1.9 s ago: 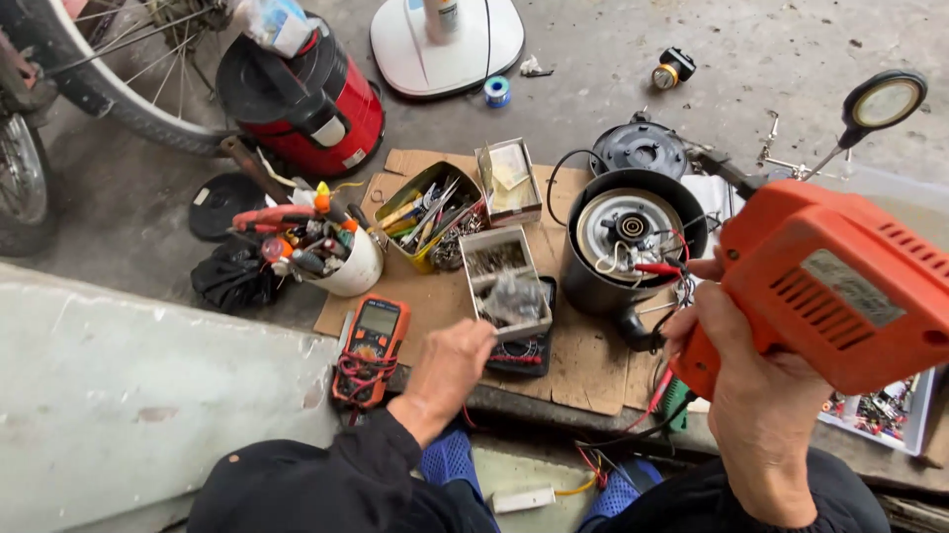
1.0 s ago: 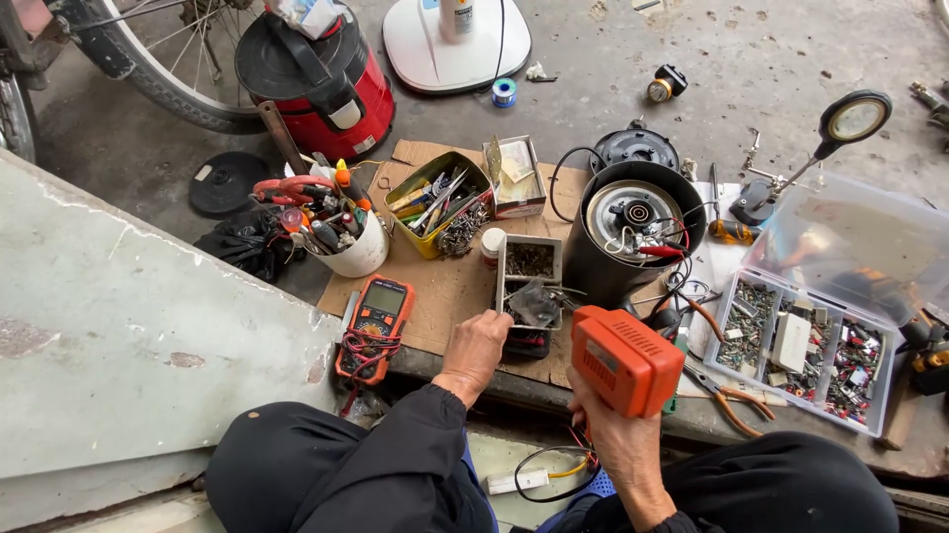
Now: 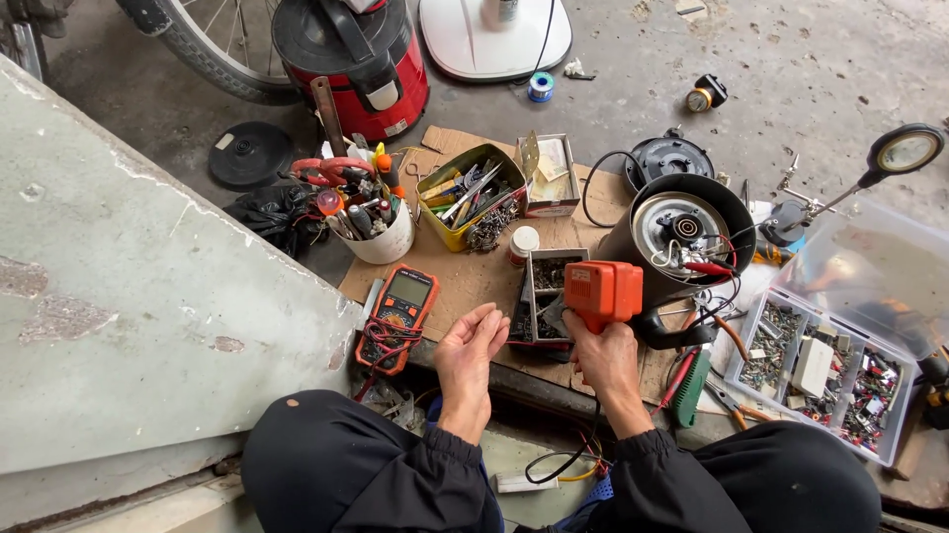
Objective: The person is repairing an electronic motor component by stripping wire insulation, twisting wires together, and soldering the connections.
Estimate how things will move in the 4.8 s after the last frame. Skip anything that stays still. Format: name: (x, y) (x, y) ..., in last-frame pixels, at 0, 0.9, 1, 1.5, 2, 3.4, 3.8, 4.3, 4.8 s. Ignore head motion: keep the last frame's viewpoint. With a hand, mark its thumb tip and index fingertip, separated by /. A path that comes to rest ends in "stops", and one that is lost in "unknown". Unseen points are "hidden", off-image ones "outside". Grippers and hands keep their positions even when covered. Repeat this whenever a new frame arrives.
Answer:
orange soldering gun: (602, 295) (624, 316) (626, 322) (624, 331) stops
left hand: (496, 315)/(492, 309) (528, 275)/(519, 261) (535, 277)/(528, 259) (540, 269)/(528, 256) (538, 268)/(527, 257) stops
right hand: (569, 316)/(571, 342) (578, 327)/(578, 349) (580, 332)/(583, 342) (581, 339)/(602, 305) (582, 341)/(591, 322) (584, 339)/(587, 338) (581, 342)/(591, 323) (581, 340)/(583, 346) (580, 342)/(579, 351)

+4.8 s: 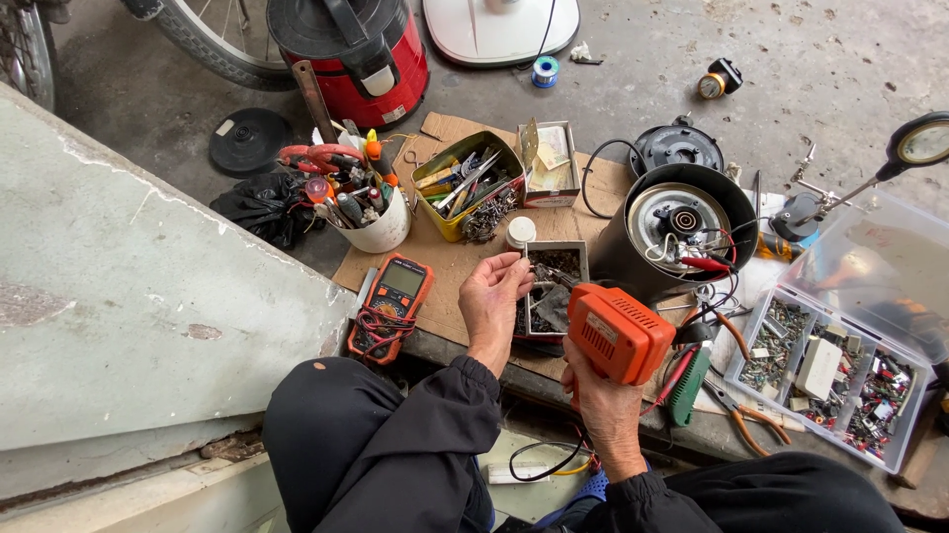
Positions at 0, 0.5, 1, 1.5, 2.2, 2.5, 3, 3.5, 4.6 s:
orange soldering gun: (618, 333) (618, 333) (618, 334) (623, 333) (594, 298) (593, 296) (676, 333) (928, 401) (937, 426)
small electronic component with thin leads: (532, 265) (531, 264) (533, 265) (532, 265) (511, 270) (505, 276) (532, 286) (754, 351) (777, 407)
left hand: (525, 260)/(520, 258) (522, 260)/(519, 258) (524, 261)/(520, 259) (521, 260)/(520, 257) (503, 265)/(495, 257) (496, 266)/(484, 258) (519, 271)/(508, 256) (748, 342)/(736, 294) (776, 400)/(784, 382)
right hand: (570, 341)/(569, 351) (571, 341)/(572, 345) (570, 342)/(570, 348) (575, 341)/(580, 333) (556, 314)/(557, 336) (553, 314)/(555, 343) (607, 336)/(663, 286) (785, 375)/(787, 342) (802, 395)/(796, 390)

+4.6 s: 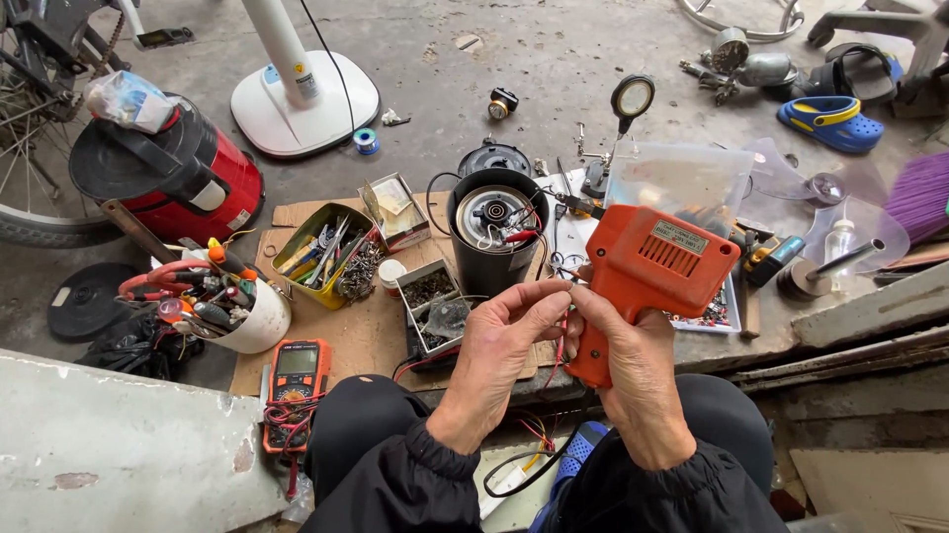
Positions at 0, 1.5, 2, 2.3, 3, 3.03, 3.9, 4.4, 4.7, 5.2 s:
orange soldering gun: (652, 266) (651, 258) (650, 261) (645, 266) (643, 277) stops
small electronic component with thin leads: (571, 303) (539, 229) stops
left hand: (563, 297)/(572, 285) (526, 224)/(528, 230) (529, 224)/(531, 229) (532, 233)/(531, 231) stops
right hand: (578, 287)/(581, 287) (604, 271)/(607, 257) (604, 276)/(606, 266) (600, 278)/(598, 285) (595, 289)/(596, 290) stops

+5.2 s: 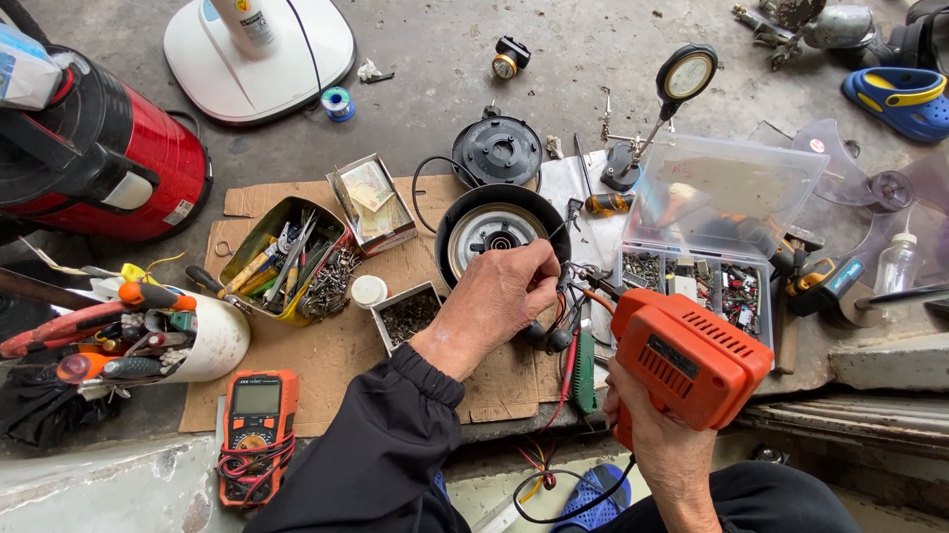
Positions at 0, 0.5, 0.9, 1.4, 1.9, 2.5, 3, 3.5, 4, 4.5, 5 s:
orange soldering gun: (685, 358) (686, 356) (689, 358) (687, 356) (693, 356) (707, 351) (723, 317) (713, 332) stops
small electronic component with thin leads: (562, 277) (561, 278) (561, 278) (561, 278) (562, 278) (555, 271) (556, 248) (561, 246) (564, 246) stops
left hand: (545, 282)/(545, 279) (544, 282)/(544, 277) (543, 282)/(544, 277) (544, 281)/(542, 278) (544, 280)/(543, 278) (546, 258)/(546, 261) (558, 228)/(555, 232) (563, 224)/(561, 232) (569, 228)/(565, 239) stops
right hand: (620, 366)/(622, 361) (622, 367)/(622, 363) (623, 365)/(624, 359) (622, 366)/(621, 361) (626, 361)/(625, 358) (643, 356)/(644, 338) (659, 334)/(649, 319) (654, 344)/(647, 324) stops

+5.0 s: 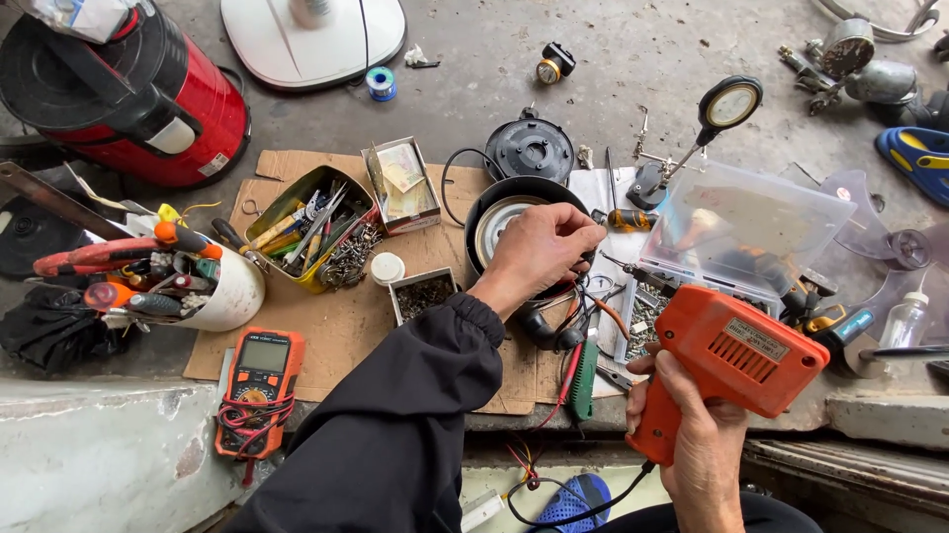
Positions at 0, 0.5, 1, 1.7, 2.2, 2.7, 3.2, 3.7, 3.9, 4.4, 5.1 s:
orange soldering gun: (727, 352) (739, 353) (733, 348) (729, 344) (728, 343) (730, 343) (731, 343) (732, 343) (731, 345) (747, 347) (764, 350)
right hand: (666, 356)/(662, 338) (661, 361)/(657, 350) (655, 359)/(649, 362) (653, 356)/(647, 360) (653, 357)/(646, 360) (653, 355)/(646, 359) (653, 356)/(646, 360) (655, 357)/(649, 359) (655, 357)/(649, 361) (667, 356)/(664, 341) (681, 354)/(675, 340)

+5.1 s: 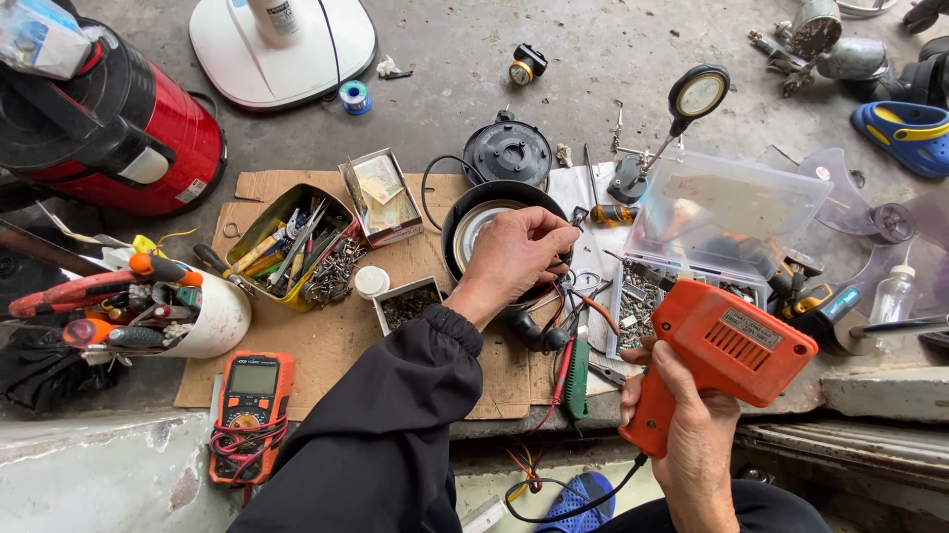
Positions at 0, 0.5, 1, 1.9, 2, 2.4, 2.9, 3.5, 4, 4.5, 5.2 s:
orange soldering gun: (719, 345) (719, 345) (896, 314) (720, 353) (722, 354) (747, 348) stops
left hand: (576, 233)/(571, 244) (576, 232)/(570, 244) (578, 234)/(573, 245) (580, 240)/(572, 236) (578, 239)/(572, 239) (575, 238)/(572, 247) (564, 240)/(565, 243) (565, 264)/(570, 257) (571, 270)/(571, 260) (574, 260)/(556, 252) (567, 251)/(567, 240)
right hand: (663, 348)/(658, 333) (665, 347)/(657, 333) (843, 316)/(802, 321) (698, 347)/(676, 363) (696, 354)/(673, 373) (753, 364)/(754, 354) (638, 229)/(623, 224) (624, 228)/(603, 231) (598, 222)/(582, 222) (590, 203)/(583, 204) (584, 225)/(586, 228)

